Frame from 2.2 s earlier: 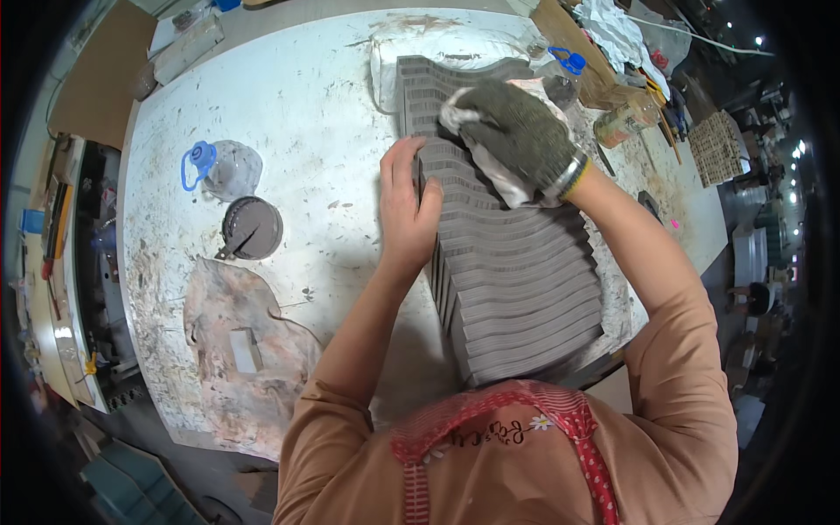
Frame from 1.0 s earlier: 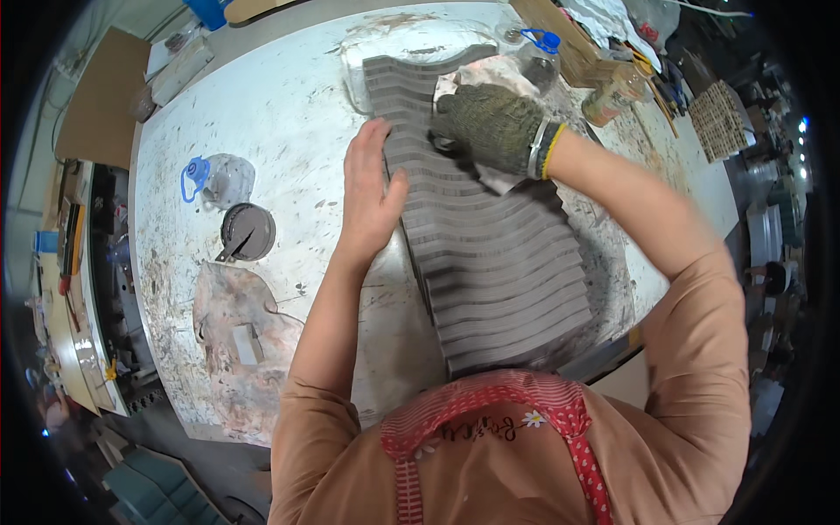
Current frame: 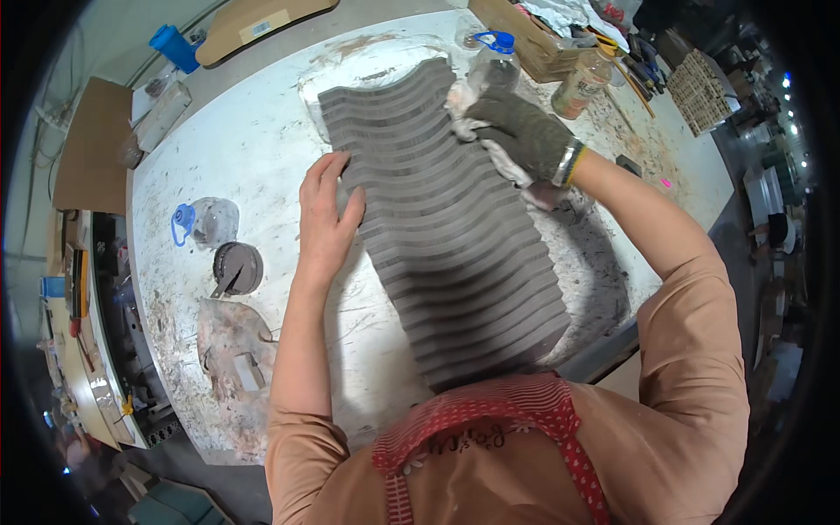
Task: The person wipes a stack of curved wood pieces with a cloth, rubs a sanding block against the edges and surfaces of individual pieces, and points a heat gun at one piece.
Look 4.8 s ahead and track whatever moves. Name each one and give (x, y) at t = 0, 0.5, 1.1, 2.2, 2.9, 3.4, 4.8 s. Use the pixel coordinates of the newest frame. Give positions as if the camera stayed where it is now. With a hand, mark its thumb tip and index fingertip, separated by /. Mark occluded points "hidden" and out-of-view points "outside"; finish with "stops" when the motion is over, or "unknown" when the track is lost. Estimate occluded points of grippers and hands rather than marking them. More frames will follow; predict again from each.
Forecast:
stack of curved gray wood pieces: (436, 223) (454, 231) (461, 224) (443, 255) (432, 221) (445, 225) (443, 207)
stained white wiping cloth: (492, 142) (395, 121) (417, 97) (404, 90) (503, 89) (428, 100) (587, 238)
left hand: (359, 191)/(345, 155) (370, 181)/(343, 141) (367, 183)/(340, 153) (351, 189)/(328, 143) (350, 190)/(334, 149) (366, 156)/(320, 125) (382, 130)/(340, 93)
right hand: (484, 128)/(474, 113) (363, 150)/(349, 141) (417, 145)/(397, 140) (377, 145)/(363, 130) (458, 61)/(459, 51) (379, 71)/(366, 59) (641, 226)/(628, 199)

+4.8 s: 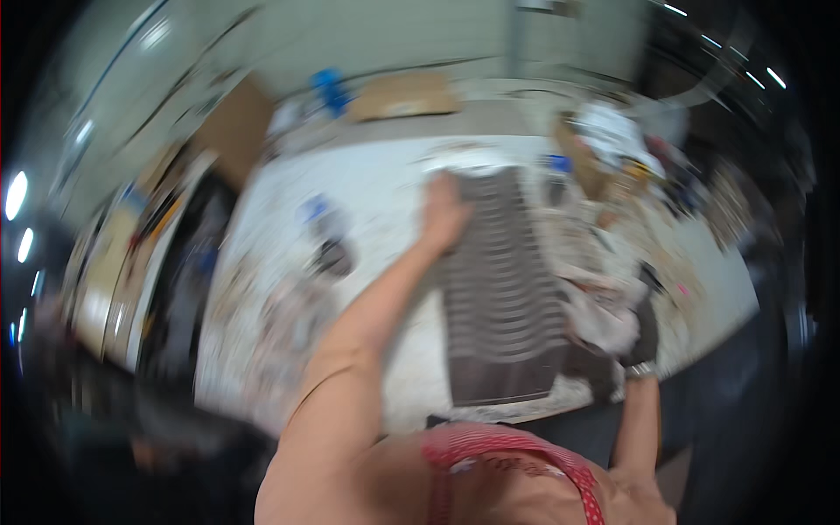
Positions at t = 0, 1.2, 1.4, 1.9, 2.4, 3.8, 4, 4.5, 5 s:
stack of curved gray wood pieces: (496, 278) (476, 290) (476, 290) (476, 290) (476, 290) (518, 287) (517, 285) (512, 285) (508, 290)
stained white wiping cloth: (597, 312) (531, 342) (533, 336) (589, 287) (567, 326) (453, 165) (461, 180) (478, 182) (464, 174)
left hand: (470, 206)/(450, 174) (521, 276)/(512, 273) (588, 270)/(581, 260) (538, 352)/(526, 331) (538, 316)/(539, 295) (449, 195)/(446, 187) (449, 200)/(442, 190) (445, 195)/(439, 190) (440, 197)/(439, 192)
right hand: (640, 302)/(633, 284) (570, 290)/(543, 254) (582, 266)/(562, 222) (619, 217)/(604, 191) (597, 309)/(583, 273) (460, 170)/(455, 146) (472, 191)/(463, 182) (490, 181)/(476, 176) (473, 177)/(470, 173)

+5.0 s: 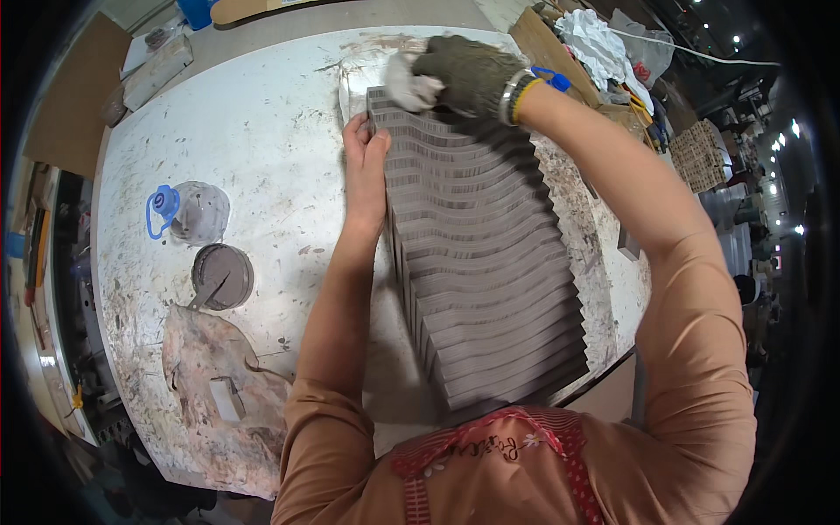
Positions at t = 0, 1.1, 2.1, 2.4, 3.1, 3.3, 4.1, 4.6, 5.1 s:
stack of curved gray wood pieces: (472, 243) (465, 248) (461, 249) (461, 262) (462, 254) (466, 249) (440, 269) (443, 243) (431, 269)
stained white wiping cloth: (417, 85) (424, 94) (502, 113) (392, 96) (453, 125) (511, 95) (434, 154) (548, 191) (539, 213)
left hand: (378, 129)/(370, 115) (378, 126)/(371, 111) (381, 128)/(371, 108) (375, 130)/(375, 112) (377, 129)/(367, 111) (384, 124)/(377, 109) (356, 129)/(353, 107) (367, 126)/(369, 121) (346, 158)/(383, 157)
right hand: (434, 92)/(427, 83) (445, 97)/(424, 91) (523, 130)/(514, 115) (403, 101)/(406, 93) (468, 136)/(461, 122) (536, 97)/(534, 96) (454, 154)/(440, 116) (534, 160)/(529, 137) (532, 191)/(528, 184)

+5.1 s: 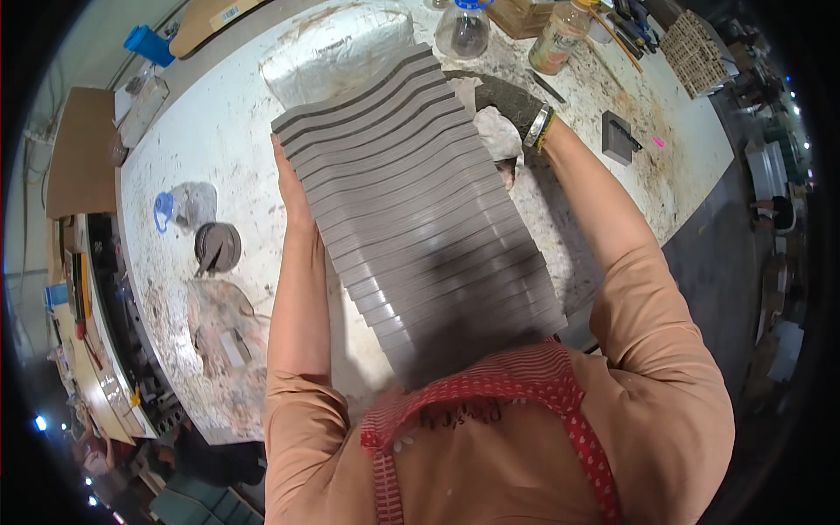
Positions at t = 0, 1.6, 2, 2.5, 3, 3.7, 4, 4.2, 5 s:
stack of curved gray wood pieces: (409, 210) (437, 236) (439, 243) (437, 226) (434, 224) (434, 221) stops
stained white wiping cloth: (492, 131) (618, 243) (539, 352) (521, 351) (530, 344) (458, 69) (534, 107) (580, 141) hidden
left hand: (273, 134)/(314, 122) (285, 122)/(315, 116) (314, 87)/(338, 103) (349, 111)/(359, 120) (329, 126)/(342, 133) (406, 356)/(377, 331) (308, 342)/(307, 321) (238, 274)/(265, 249) (277, 243)/(300, 229)
right hand: (476, 111)/(473, 105) (634, 238)/(636, 215) (543, 362)/(545, 330) (523, 352)/(534, 315) (537, 324)/(548, 288) (466, 81)/(444, 70) (541, 84)/(536, 76) (588, 135)/(585, 105) (509, 76)/(508, 44)

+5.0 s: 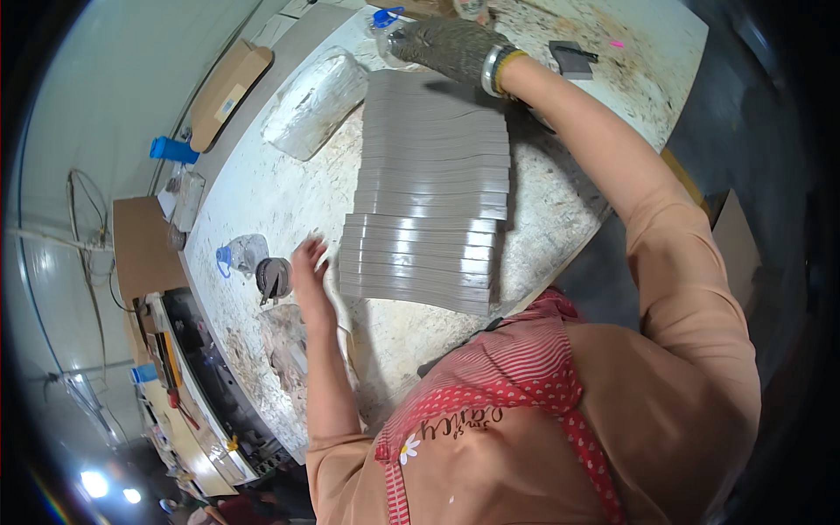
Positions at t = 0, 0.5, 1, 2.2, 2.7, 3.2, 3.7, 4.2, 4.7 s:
stack of curved gray wood pieces: (428, 194) (439, 192) (416, 175) (417, 181) (411, 178) (414, 186) (408, 181) (414, 183) (409, 176)
left hand: (305, 251)/(325, 239) (473, 302)/(479, 300) (507, 240)/(505, 225) (300, 156)/(319, 150) (327, 225)/(336, 206) (341, 226)/(363, 205) (338, 251)/(344, 236) (380, 284)/(405, 257) (324, 197)/(359, 186)
right hand: (411, 57)/(402, 36) (372, 94)/(400, 75) (307, 127)/(313, 108) (369, 80)/(374, 81) (458, 98)/(440, 103) (457, 129)/(445, 124) (486, 98)/(470, 109) (491, 167)/(472, 160) (424, 96)/(408, 124)

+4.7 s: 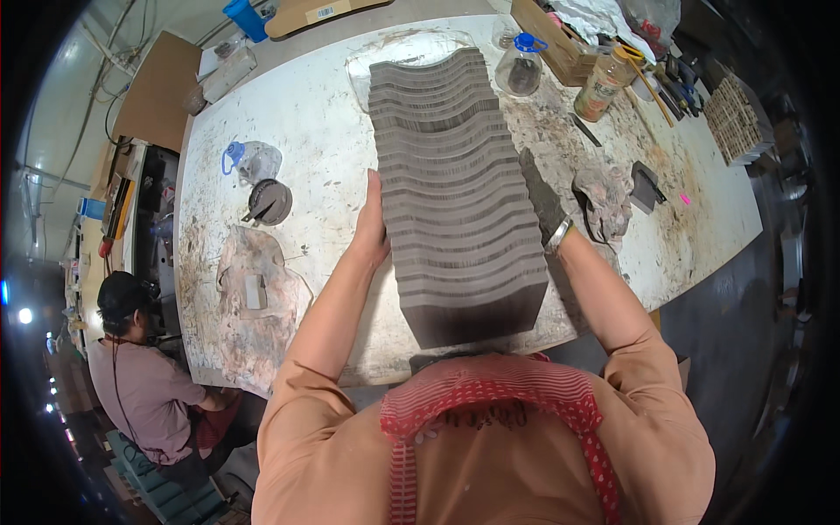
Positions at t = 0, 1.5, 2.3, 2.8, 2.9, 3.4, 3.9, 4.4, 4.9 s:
stained white wiping cloth: (601, 203) (601, 203) (601, 203) (594, 205) (581, 200) (574, 240) stops
slim black utility knife: (652, 185) (652, 185) (652, 185) (652, 185) (652, 185) (652, 185) (630, 165) (610, 175) (610, 175)
left hand: (372, 163)/(405, 170) (377, 68)/(392, 79) (429, 313)/(396, 268) (418, 308)/(395, 274) (420, 307)/(398, 276) (397, 302)/(372, 275) (406, 305)/(385, 280) (414, 310)/(389, 282) (432, 296)/(397, 265)
right hand: (521, 139)/(485, 147) (473, 72)/(468, 72) (519, 267)/(527, 233) (578, 190)/(591, 162) (574, 192)/(579, 165) (651, 178)/(654, 162) (636, 178)/(636, 170) (626, 181)/(641, 155) (650, 172)/(652, 169)

